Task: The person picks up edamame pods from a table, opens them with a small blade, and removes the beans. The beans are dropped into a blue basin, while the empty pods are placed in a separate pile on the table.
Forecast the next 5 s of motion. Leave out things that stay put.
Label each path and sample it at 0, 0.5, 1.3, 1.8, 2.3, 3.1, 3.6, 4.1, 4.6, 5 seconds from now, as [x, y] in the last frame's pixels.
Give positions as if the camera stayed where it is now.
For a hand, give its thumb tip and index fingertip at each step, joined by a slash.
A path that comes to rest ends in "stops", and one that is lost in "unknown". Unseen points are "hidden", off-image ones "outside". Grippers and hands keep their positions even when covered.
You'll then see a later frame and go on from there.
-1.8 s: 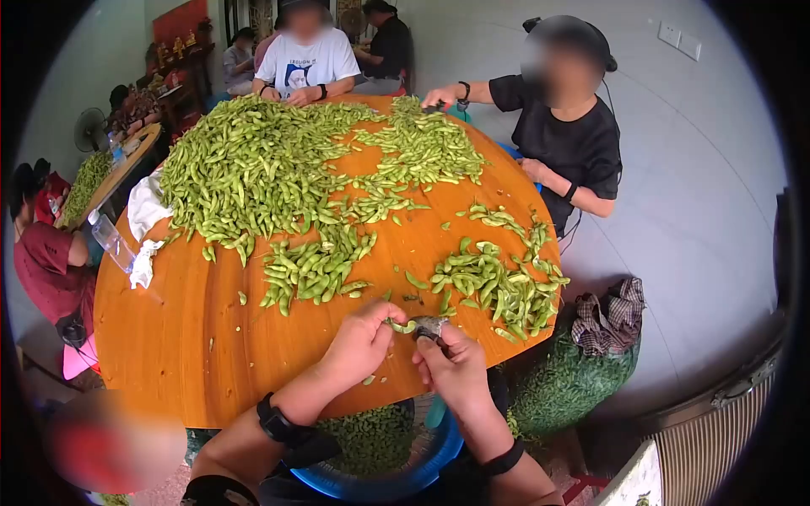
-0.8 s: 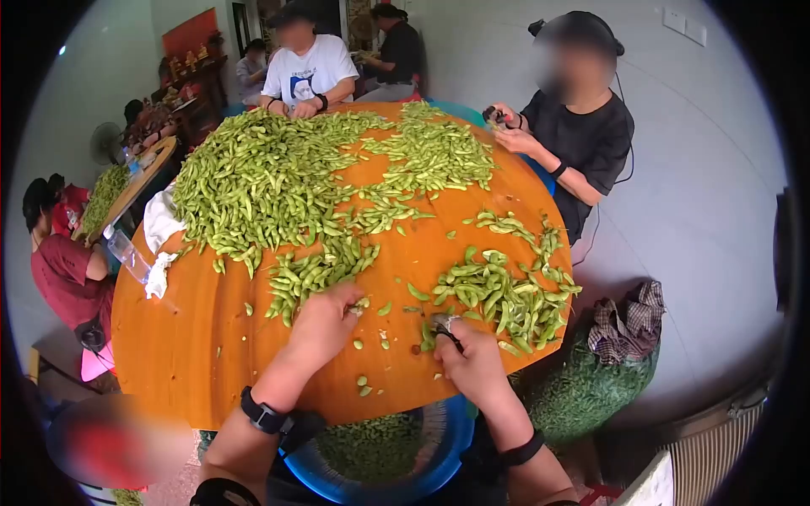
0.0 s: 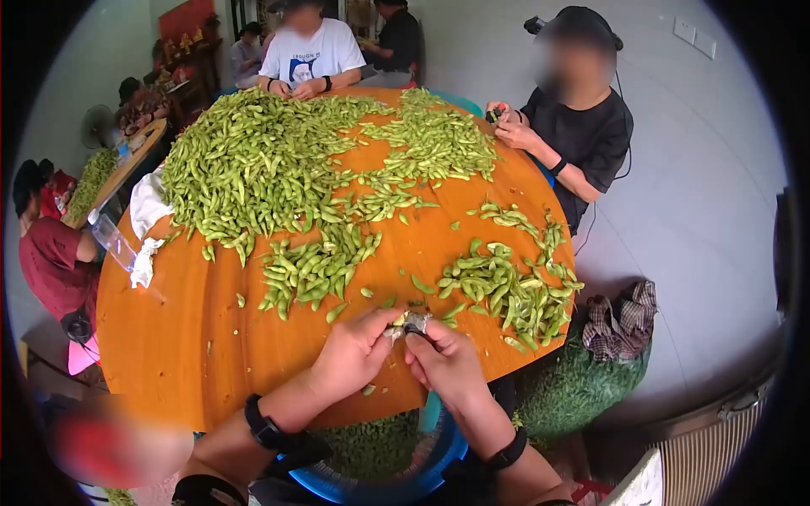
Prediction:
small blade with teal handle: [428, 359] [432, 358] [420, 363] [421, 338] [425, 362] [434, 380] [500, 339] [453, 308] [447, 354] [443, 377]
green edamame pod: [399, 320] [400, 316] [395, 315] [395, 302] [395, 310] [395, 325] hidden hidden hidden hidden
green edamame pod: hidden hidden hidden hidden hidden hidden hidden [362, 346] [391, 317] [403, 319]
left hand: [387, 336]/[401, 310] [387, 329]/[406, 310] [380, 338]/[390, 307] [386, 329]/[393, 295] [376, 326]/[391, 299] [384, 338]/[391, 321] [341, 341]/[351, 342] [362, 350]/[362, 342] [379, 330]/[388, 317] [392, 321]/[405, 312]
right hand: [410, 338]/[403, 339] [412, 330]/[401, 330] [402, 330]/[398, 338] [403, 317]/[395, 318] [404, 323]/[396, 320] [408, 340]/[401, 338] [487, 319]/[487, 316] [459, 320]/[459, 306] [417, 345]/[413, 352] [417, 341]/[408, 346]

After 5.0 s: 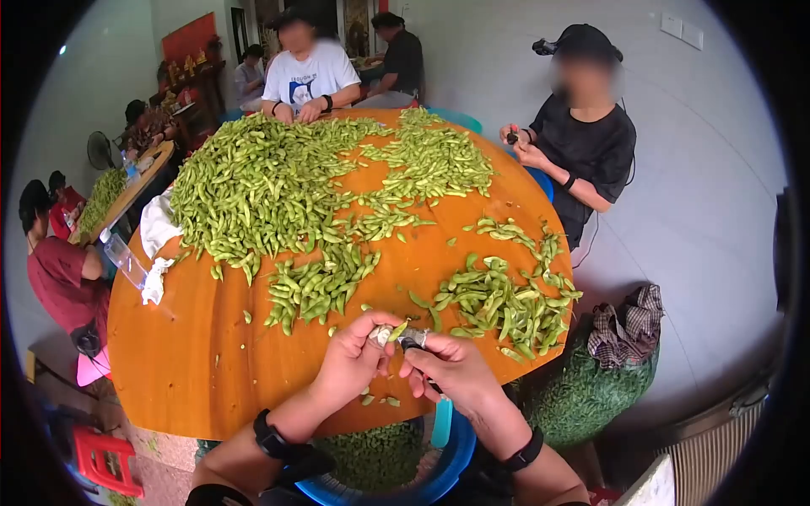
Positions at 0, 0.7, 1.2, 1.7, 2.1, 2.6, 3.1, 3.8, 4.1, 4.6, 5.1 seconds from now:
small blade with teal handle: [435, 386] [424, 355] [432, 375] [440, 351] [425, 354] [419, 356] [423, 354] [423, 355] [488, 340] [398, 426] [446, 404]
left hand: [387, 334]/[399, 326] [380, 347]/[393, 313] [388, 357]/[398, 330] [391, 342]/[404, 329] [377, 324]/[385, 316] [383, 350]/[396, 318] [382, 349]/[396, 326] [377, 341]/[394, 326] [330, 350]/[345, 343] [368, 407]/[372, 393] [362, 384]/[368, 373]
right hand: [410, 352]/[402, 357] [407, 348]/[408, 343] [409, 351]/[399, 349] [424, 352]/[424, 351] [407, 356]/[408, 352] [399, 353]/[399, 357] [402, 349]/[395, 348] [401, 342]/[392, 337] [474, 319]/[469, 316] [398, 431]/[405, 426] [435, 413]/[430, 401]

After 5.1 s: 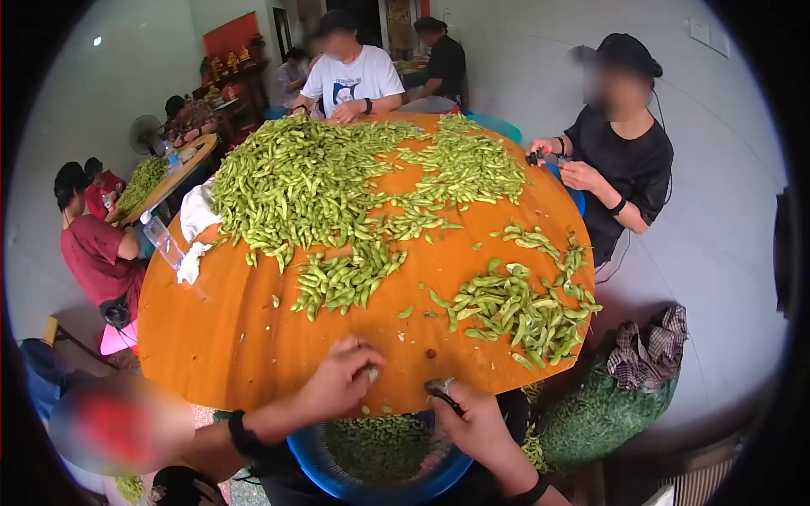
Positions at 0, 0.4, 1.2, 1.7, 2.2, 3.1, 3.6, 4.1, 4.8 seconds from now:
small blade with teal handle: [448, 400] [449, 397] [445, 366] [414, 353] [404, 348] [412, 344] [496, 320] [447, 371] [427, 384]
green edamame pod: hidden hidden [360, 339] [360, 339] [360, 339] [360, 339] [360, 339] [391, 341] [396, 334]
left hand: [372, 372]/[380, 362] [344, 306]/[342, 297] [345, 291]/[349, 284] [379, 326]/[391, 309] [372, 338]/[384, 304] [369, 335]/[383, 319] [331, 355]/[346, 346] [370, 352]/[386, 338] [391, 358]/[402, 338]
right hand: [435, 407]/[433, 395] [439, 404]/[438, 393] [432, 367]/[430, 361] [398, 350]/[402, 347] [382, 343]/[384, 345] [394, 338]/[391, 336] [493, 318]/[494, 315] [426, 366]/[423, 358] [410, 352]/[404, 356]

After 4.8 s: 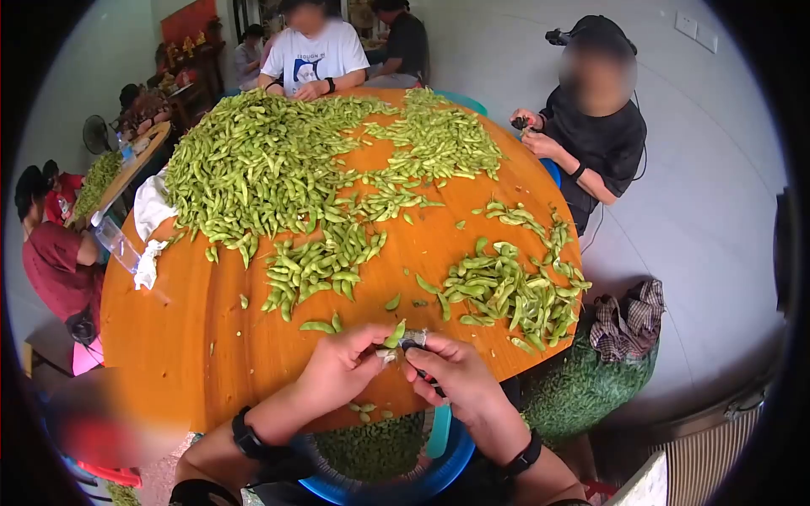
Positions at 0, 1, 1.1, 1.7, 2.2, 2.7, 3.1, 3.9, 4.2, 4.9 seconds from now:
small blade with teal handle: [434, 385] [490, 327] [478, 334] [431, 362] [417, 366] [422, 355] [415, 360] [422, 353] [436, 371] [413, 375]
green edamame pod: hidden hidden [350, 277] [396, 322] [387, 319] [384, 314] [386, 314] [389, 319] [392, 319] [368, 319]
left hand: [386, 357]/[396, 334] [337, 287]/[345, 269] [338, 284]/[347, 266] [378, 343]/[405, 309] [371, 337]/[391, 310] [378, 333]/[392, 308] [364, 340]/[383, 298] [379, 333]/[391, 299] [376, 332]/[394, 307] [376, 331]/[380, 313]
right hand: [410, 351]/[404, 355] [485, 327]/[489, 324] [473, 334]/[474, 325] [407, 349]/[398, 349] [399, 334]/[389, 333] [399, 328]/[391, 332] [392, 340]/[385, 346] [401, 331]/[391, 332] [408, 334]/[398, 330] [392, 332]/[382, 322]

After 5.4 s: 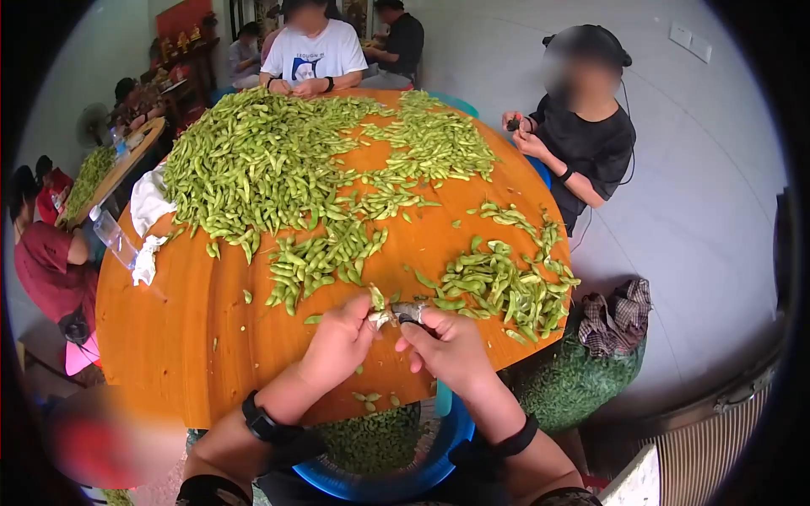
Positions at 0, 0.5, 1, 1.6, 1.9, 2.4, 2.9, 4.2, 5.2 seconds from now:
small blade with teal handle: [429, 342] [418, 341] [419, 337] [421, 336] [490, 321] [459, 351] [434, 371] [420, 373] [418, 358]
green edamame pod: [376, 299] [389, 312] [390, 311] [389, 320] hidden hidden hidden hidden hidden
green edamame pod: [313, 319] [313, 319] [313, 319] [313, 319] [324, 322] [329, 322] [387, 328] [376, 324] [375, 319]
left hand: [376, 322]/[383, 303] [379, 330]/[386, 303] [378, 332]/[388, 309] [381, 331]/[388, 322] [315, 352]/[323, 336] [325, 342]/[332, 326] [376, 338]/[387, 325] [366, 329]/[380, 303] [374, 326]/[390, 314]
right hand: [404, 328]/[394, 325] [397, 337]/[394, 342] [398, 331]/[394, 327] [405, 337]/[402, 333] [482, 322]/[485, 324] [446, 354]/[440, 343] [412, 343]/[403, 351] [397, 333]/[387, 332] [391, 337]/[382, 332]

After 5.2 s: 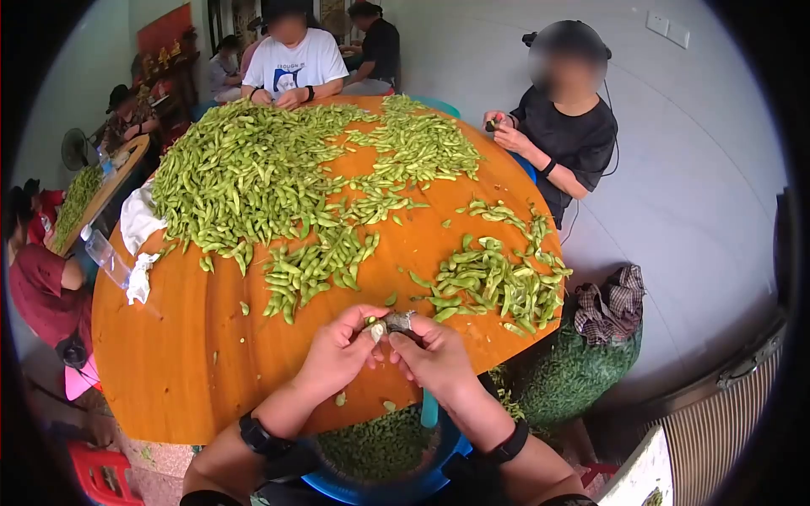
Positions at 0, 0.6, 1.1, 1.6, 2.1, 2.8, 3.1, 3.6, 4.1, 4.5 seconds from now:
small blade with teal handle: [420, 357] [438, 349] [425, 367] [445, 331] [428, 348] [447, 331] [442, 363] [424, 364] [419, 351] [417, 352]
green edamame pod: [375, 321] [405, 310] [384, 325] [412, 303] [398, 339] hidden hidden hidden hidden hidden
green edamame pod: hidden hidden hidden hidden hidden [334, 289] [396, 319] [388, 318] [385, 310] [382, 311]
left hand: [374, 328]/[389, 315] [362, 318]/[372, 305] [375, 338]/[378, 318] [368, 325]/[380, 312] [368, 337]/[385, 329] [323, 304]/[327, 286] [380, 334]/[393, 307] [376, 340]/[393, 310] [375, 334]/[387, 303] [373, 333]/[386, 304]
right hand: [392, 338]/[382, 333] [423, 320]/[415, 315] [402, 332]/[392, 328] [423, 310]/[418, 304] [406, 346]/[417, 343] [434, 329]/[425, 328] [418, 333]/[411, 345] [404, 332]/[392, 331] [399, 322]/[386, 322] [397, 325]/[385, 324]

